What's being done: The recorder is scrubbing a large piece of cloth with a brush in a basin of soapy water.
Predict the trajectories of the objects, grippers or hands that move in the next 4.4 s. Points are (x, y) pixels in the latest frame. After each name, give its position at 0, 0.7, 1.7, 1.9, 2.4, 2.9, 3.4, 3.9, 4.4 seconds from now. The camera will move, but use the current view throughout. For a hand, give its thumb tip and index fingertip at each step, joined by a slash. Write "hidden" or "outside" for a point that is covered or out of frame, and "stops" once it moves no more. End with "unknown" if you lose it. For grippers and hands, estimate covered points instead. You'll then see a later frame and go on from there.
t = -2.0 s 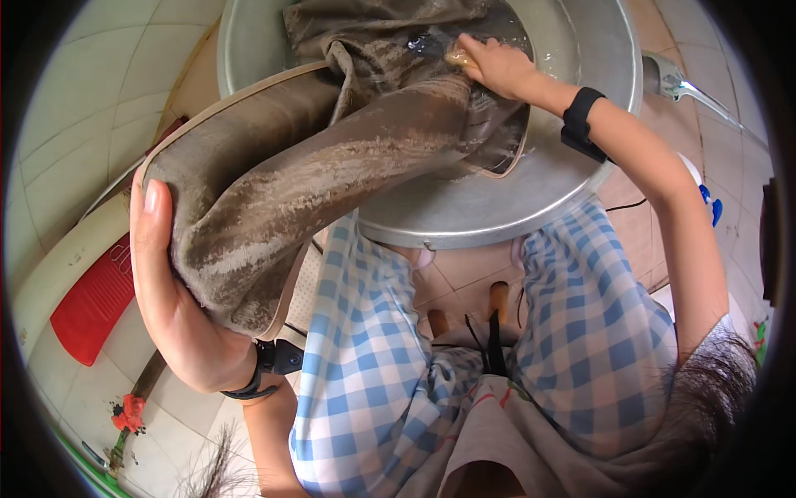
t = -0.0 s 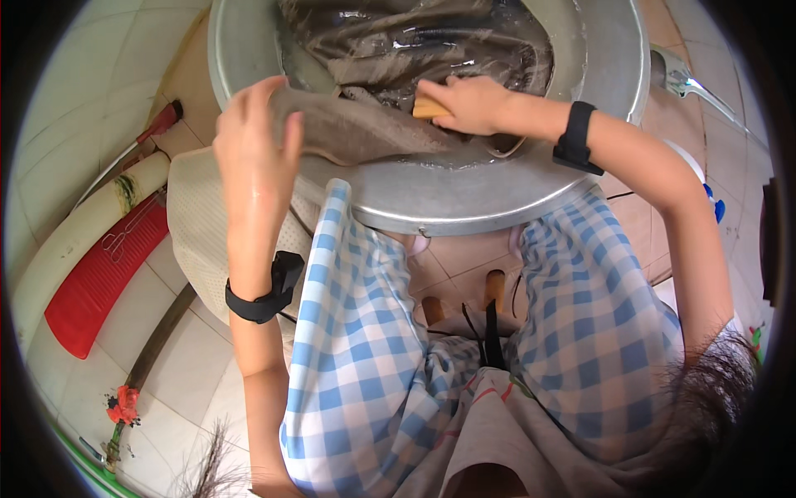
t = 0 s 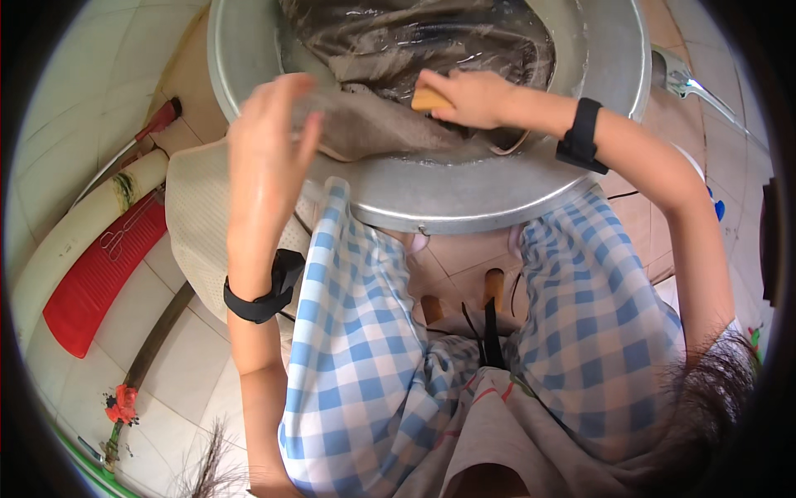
brown cloth with beige trim: (404, 75) (407, 77) (409, 75) (409, 85) (388, 77) (377, 89) (361, 79) (371, 82) (372, 69)
wooden scrub brush: (438, 100) (452, 57) (448, 88) (460, 53) (450, 73) (422, 113) (476, 42) (440, 140) (406, 85)
left hand: (315, 113)/(304, 80) (390, 134)/(416, 109) (322, 113)/(332, 101) (296, 133)/(311, 123) (265, 87)/(263, 85) (280, 116)/(244, 139) (209, 95)/(178, 134) (275, 73)/(279, 44) (352, 138)/(365, 109)
right hand: (437, 109)/(429, 82) (429, 54)/(431, 31) (445, 90)/(434, 76) (461, 58)/(456, 36) (429, 70)/(428, 53) (418, 123)/(405, 94) (480, 50)/(472, 22) (434, 141)/(430, 115) (402, 100)/(390, 71)

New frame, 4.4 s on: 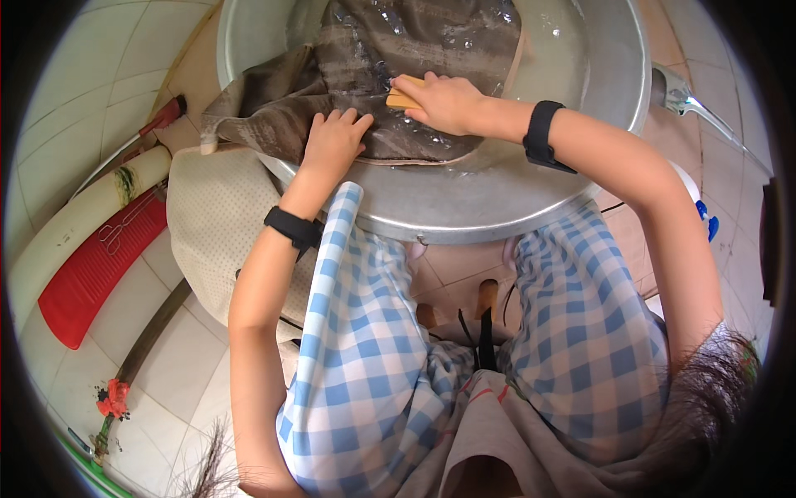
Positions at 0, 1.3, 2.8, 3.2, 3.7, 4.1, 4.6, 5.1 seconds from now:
brown cloth with beige trim: (379, 77) (375, 81) (394, 75) (385, 72) (399, 79) (396, 71) (399, 88) (397, 78)
wooden scrub brush: (413, 95) (457, 45) (411, 55) (422, 52) (454, 11) (394, 112) outside (399, 124)
left hand: (356, 144)/(371, 116) (384, 153)/(386, 113) (423, 148)/(419, 85) (429, 154)/(430, 92) (418, 158)/(445, 132) (420, 162)/(423, 159) (377, 174)/(402, 159) (393, 181)/(415, 173)
right hand: (408, 109)/(397, 80) (449, 54)/(438, 20) (437, 63)/(402, 34) (444, 63)/(399, 53) (476, 25)/(434, 2) (418, 121)/(376, 115) (481, 20)/outside (417, 147)/(379, 126)

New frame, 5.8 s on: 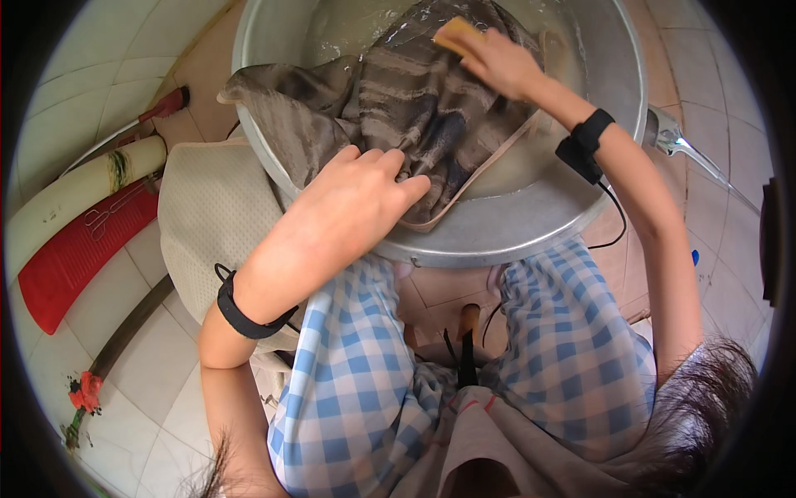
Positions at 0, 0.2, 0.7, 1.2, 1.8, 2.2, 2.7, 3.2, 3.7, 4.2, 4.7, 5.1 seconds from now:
brown cloth with beige trim: (410, 106) (408, 99) (408, 111) (412, 100) (419, 100) (427, 114) (421, 106) (423, 102) (425, 98) (427, 95) (433, 92) (435, 82)
wooden scrub brush: (463, 40) (399, 137) (431, 80) (465, 37) (467, 80) (427, 82) (432, 87) (439, 73) (485, 26) (457, 48) (491, 31) (439, 112)
left hand: (384, 195)/(408, 184) (379, 189)/(396, 182) (393, 181)/(401, 175) (382, 169)/(399, 162) (425, 172)/(441, 122) (422, 157)/(428, 110) (431, 186)/(435, 130) (432, 186)/(435, 129) unknown
right hand: (467, 60)/(447, 32) (411, 152)/(377, 126) (446, 91)/(410, 85) (475, 52)/(445, 27) (477, 102)/(445, 75) (440, 105)/(411, 81) (446, 105)/(413, 81) (456, 85)/(423, 78) (491, 44)/(476, 21) (474, 64)/(442, 51) (496, 52)/(483, 23) (457, 118)/(424, 115)

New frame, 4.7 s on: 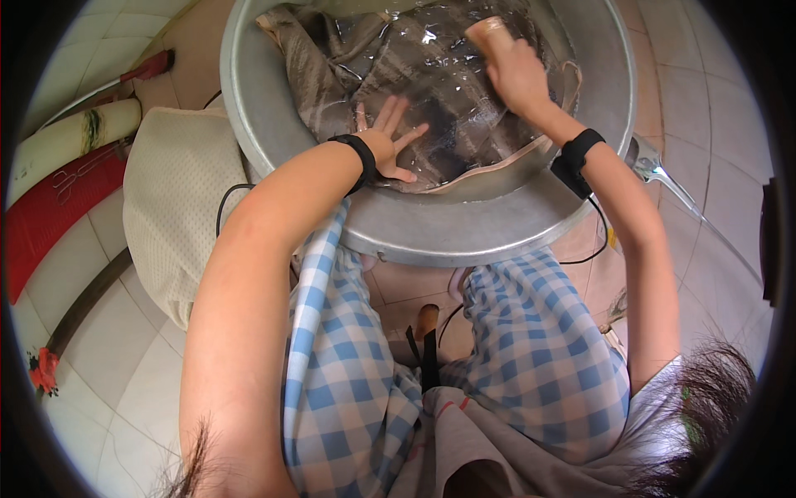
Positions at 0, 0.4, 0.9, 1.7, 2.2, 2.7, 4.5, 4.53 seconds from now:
brown cloth with beige trim: (423, 90) (426, 80) (425, 84) (427, 93) (422, 90) (430, 87) (413, 78) (415, 75)
wooden scrub brush: (493, 40) (426, 110) (513, 42) (518, 62) (460, 106) (528, 53) (449, 70) (459, 68)
left hand: (413, 179)/(423, 121) (410, 179)/(413, 128) (417, 179)/(427, 120) (419, 175)/(426, 120) (414, 175)/(423, 122) (422, 144)/(434, 106) (407, 79)/(397, 70) (406, 74)/(397, 67)
right hand: (493, 61)/(487, 31) (443, 118)/(411, 111) (509, 61)/(505, 33) (522, 81)/(505, 51) (474, 126)/(444, 100) (523, 69)/(519, 38) (455, 97)/(432, 66) (469, 93)/(444, 63)

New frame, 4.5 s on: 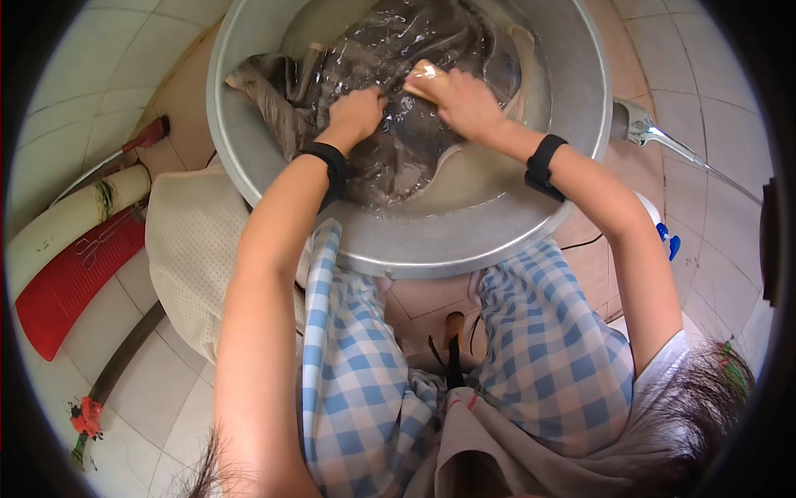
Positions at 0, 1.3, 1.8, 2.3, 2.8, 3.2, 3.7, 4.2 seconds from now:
wooden scrub brush: (429, 81) (473, 45) (403, 149) (484, 42) (399, 129) (478, 35) (470, 96) (457, 134)
left hand: (383, 98)/(374, 93) (405, 183)/(414, 170) (415, 194)/(424, 190) (411, 195)/(420, 189) (405, 199)/(417, 191) (408, 199)/(411, 192) (412, 157)/(422, 131) (431, 145)/(414, 140)
right hand: (445, 102)/(413, 80) (480, 66)/(462, 42) (424, 148)/(392, 152) (485, 58)/(474, 27) (412, 136)/(378, 128) (476, 53)/(462, 25) (467, 122)/(461, 85) (445, 162)/(435, 126)

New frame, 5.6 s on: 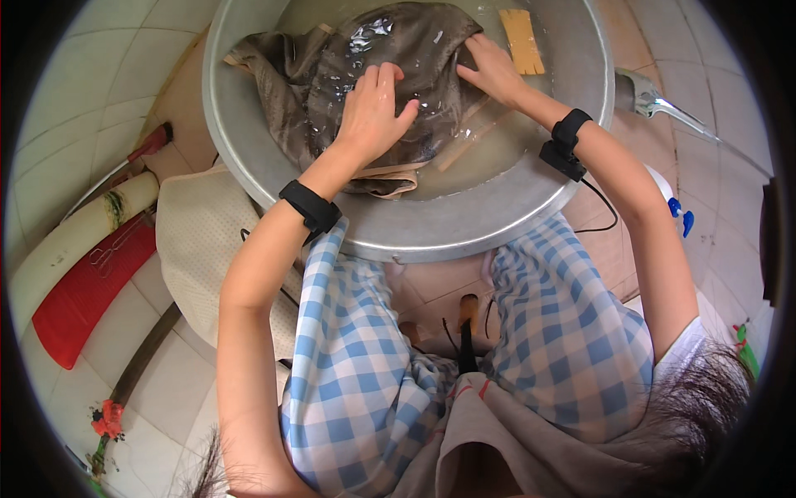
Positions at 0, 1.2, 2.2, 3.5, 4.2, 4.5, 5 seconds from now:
brown cloth with beige trim: (373, 87) (372, 85) (373, 77) (391, 80) (391, 85) (391, 85) (381, 88)
wooden scrub brush: (522, 41) (522, 41) (522, 41) (522, 41) (459, 155) (448, 155) (331, 111)
left hand: (412, 99)/(396, 73) (302, 39)/(312, 44) (279, 59)/(266, 50) (390, 153)/(397, 113) (368, 112)/(377, 79) (381, 140)/(385, 86) (416, 158)/(413, 122)
right hand: (461, 63)/(465, 44) (470, 11)/outside (498, 84)/(508, 43) (508, 76)/(510, 39) (482, 137)/(472, 125) (496, 153)/(479, 126) (409, 89)/(385, 55)

